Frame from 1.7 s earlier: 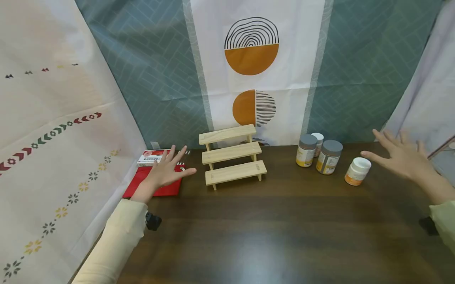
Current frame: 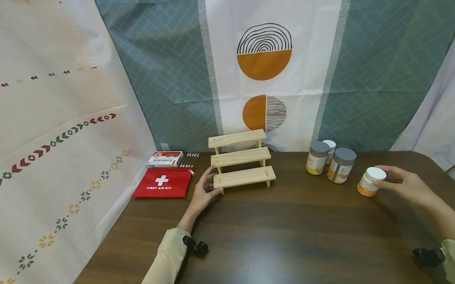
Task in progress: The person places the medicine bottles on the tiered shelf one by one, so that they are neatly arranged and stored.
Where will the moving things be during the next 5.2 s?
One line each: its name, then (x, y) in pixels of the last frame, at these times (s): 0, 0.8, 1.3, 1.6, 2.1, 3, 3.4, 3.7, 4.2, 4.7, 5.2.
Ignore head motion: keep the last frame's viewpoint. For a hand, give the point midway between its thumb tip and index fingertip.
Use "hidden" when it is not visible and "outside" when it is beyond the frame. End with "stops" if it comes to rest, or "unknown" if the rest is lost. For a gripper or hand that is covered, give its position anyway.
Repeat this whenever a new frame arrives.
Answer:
small white bottle with orange label: (371, 181) (373, 182) (373, 178) (367, 172) (338, 171) (276, 139) (258, 130) (243, 125) (225, 129) stops
right hand: (373, 177) (373, 176) (374, 173) (369, 166) (342, 164) (277, 130) (258, 122) (243, 118) (223, 122) (219, 122) (227, 125)

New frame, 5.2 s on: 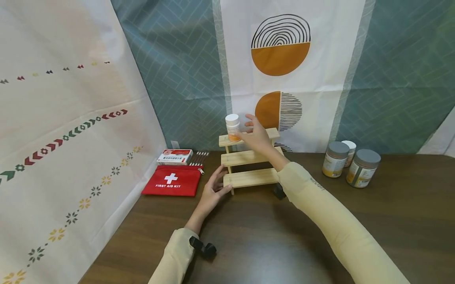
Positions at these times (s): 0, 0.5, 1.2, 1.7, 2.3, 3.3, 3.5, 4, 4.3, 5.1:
right hand: (239, 123) (258, 136) (295, 145) (323, 141) (354, 134) (359, 149) (359, 152) (359, 157) stops

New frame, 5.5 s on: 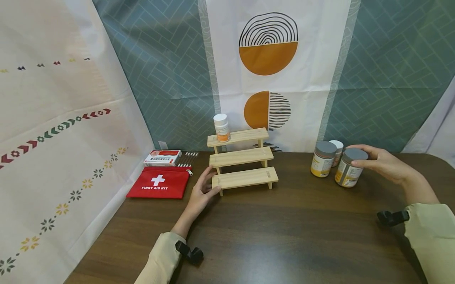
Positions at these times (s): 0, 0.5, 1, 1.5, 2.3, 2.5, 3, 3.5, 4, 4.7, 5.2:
large gray-lidded bottle: (351, 167) (351, 167) (348, 163) (323, 155) (285, 132) (272, 127) (257, 119) (252, 119) stops
right hand: (348, 156) (348, 154) (345, 150) (321, 143) (282, 117) (269, 111) (251, 104) (246, 105) unknown

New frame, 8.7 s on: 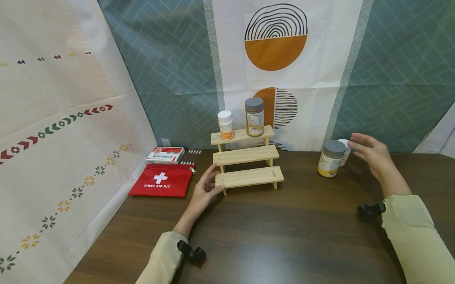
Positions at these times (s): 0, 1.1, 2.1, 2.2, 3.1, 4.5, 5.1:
white bottle with pale patterned label: (344, 151) (345, 151) (348, 150) (349, 149) (366, 136) (349, 122) (313, 123)
right hand: (348, 139) (341, 144) (345, 141) (348, 140) (372, 127) (358, 112) (318, 113)

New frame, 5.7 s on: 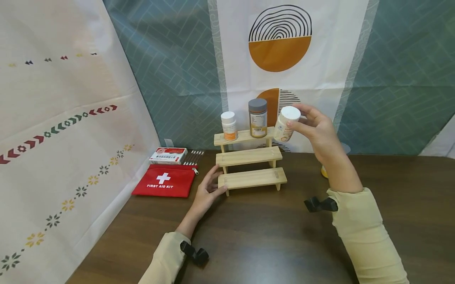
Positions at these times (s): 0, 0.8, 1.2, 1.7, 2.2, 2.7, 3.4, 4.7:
white bottle with pale patterned label: (287, 124) (249, 128) (240, 140) (236, 148) stops
right hand: (288, 113) (250, 119) (239, 130) (234, 138) (233, 139) (233, 140) (234, 140) (264, 117)

